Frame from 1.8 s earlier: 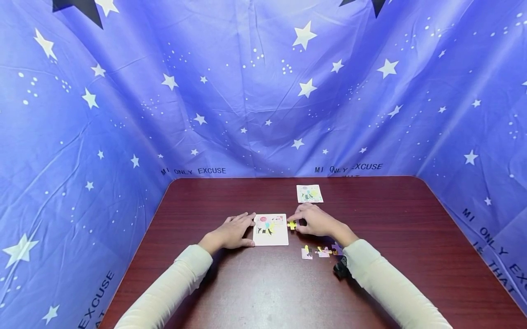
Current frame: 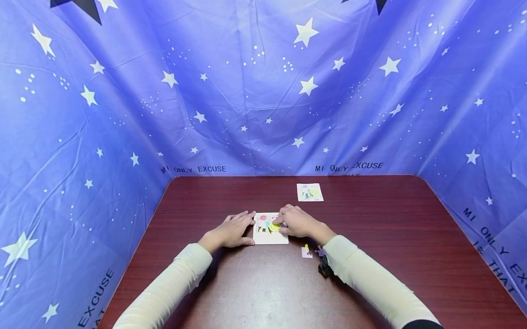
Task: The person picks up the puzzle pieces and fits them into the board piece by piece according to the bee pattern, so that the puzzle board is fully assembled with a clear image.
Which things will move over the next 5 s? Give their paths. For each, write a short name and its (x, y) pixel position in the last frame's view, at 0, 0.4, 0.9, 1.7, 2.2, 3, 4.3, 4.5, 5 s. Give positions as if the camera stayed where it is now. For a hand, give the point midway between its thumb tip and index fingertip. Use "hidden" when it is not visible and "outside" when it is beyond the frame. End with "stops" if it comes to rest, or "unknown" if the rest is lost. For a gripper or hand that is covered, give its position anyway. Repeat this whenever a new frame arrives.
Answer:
pink corner puzzle piece with yellow-black tab: (307, 251) (307, 251) (307, 251) (307, 251) (307, 251) (307, 251) (306, 252) (305, 251) (295, 246)
right hand: (280, 228) (280, 228) (281, 227) (282, 230) (288, 231) (304, 242) (308, 254) (307, 253) (297, 248)

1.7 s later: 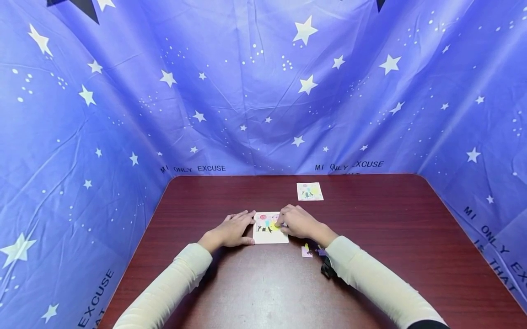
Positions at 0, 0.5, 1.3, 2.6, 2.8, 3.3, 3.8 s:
pink corner puzzle piece with yellow-black tab: (307, 250) (307, 250) (307, 250) (306, 251) (305, 251) (295, 245) (281, 240)
right hand: (282, 230) (287, 231) (304, 241) (308, 253) (307, 252) (297, 247) (284, 241)

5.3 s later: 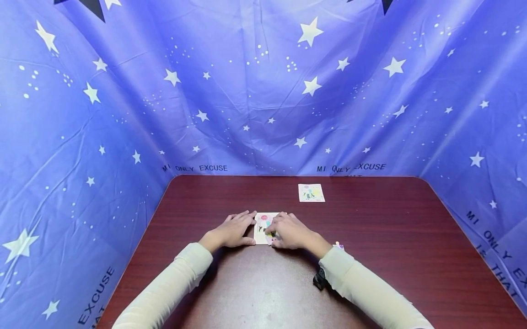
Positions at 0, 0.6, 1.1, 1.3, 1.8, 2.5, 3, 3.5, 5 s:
right hand: (271, 240) (270, 239) (264, 238) (264, 238) (264, 236) (271, 238) (288, 234) (305, 239) (328, 254)

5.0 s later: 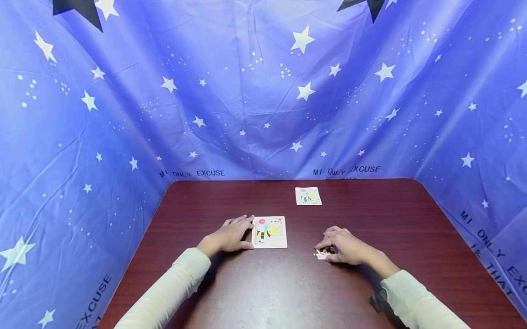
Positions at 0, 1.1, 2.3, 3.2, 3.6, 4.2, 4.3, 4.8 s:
pink edge puzzle piece with bee stripes: (322, 254) (312, 245) (282, 240) (269, 241) stops
right hand: (325, 256) (315, 246) (285, 240) (272, 241) stops

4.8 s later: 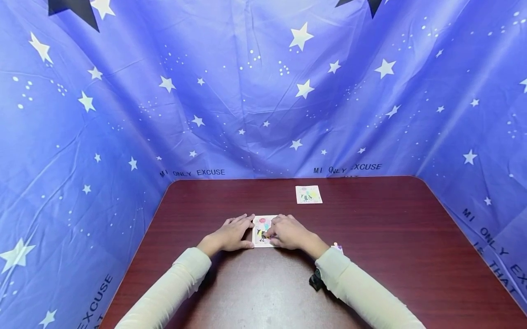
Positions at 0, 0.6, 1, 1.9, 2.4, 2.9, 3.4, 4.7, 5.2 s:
pink corner puzzle piece with orange patch: (338, 248) (338, 248) (338, 248) (338, 248) (338, 248) (338, 248) (338, 248) (334, 247) (327, 243)
right hand: (270, 240) (270, 241) (271, 241) (295, 237) (311, 239) (325, 241) (336, 249) (337, 248) (330, 243)

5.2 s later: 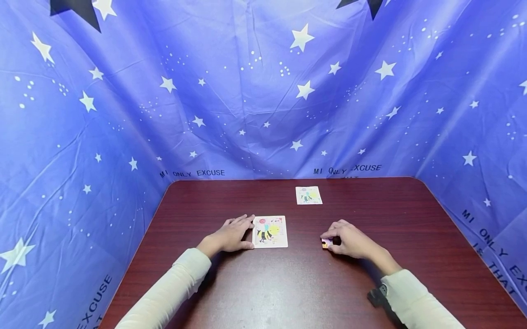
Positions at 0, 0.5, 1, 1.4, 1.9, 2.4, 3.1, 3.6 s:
pink corner puzzle piece with orange patch: (327, 243) (315, 241) (302, 239) (292, 239) (283, 240) stops
right hand: (330, 244) (317, 241) (304, 239) (294, 239) (285, 241) (281, 241) stops

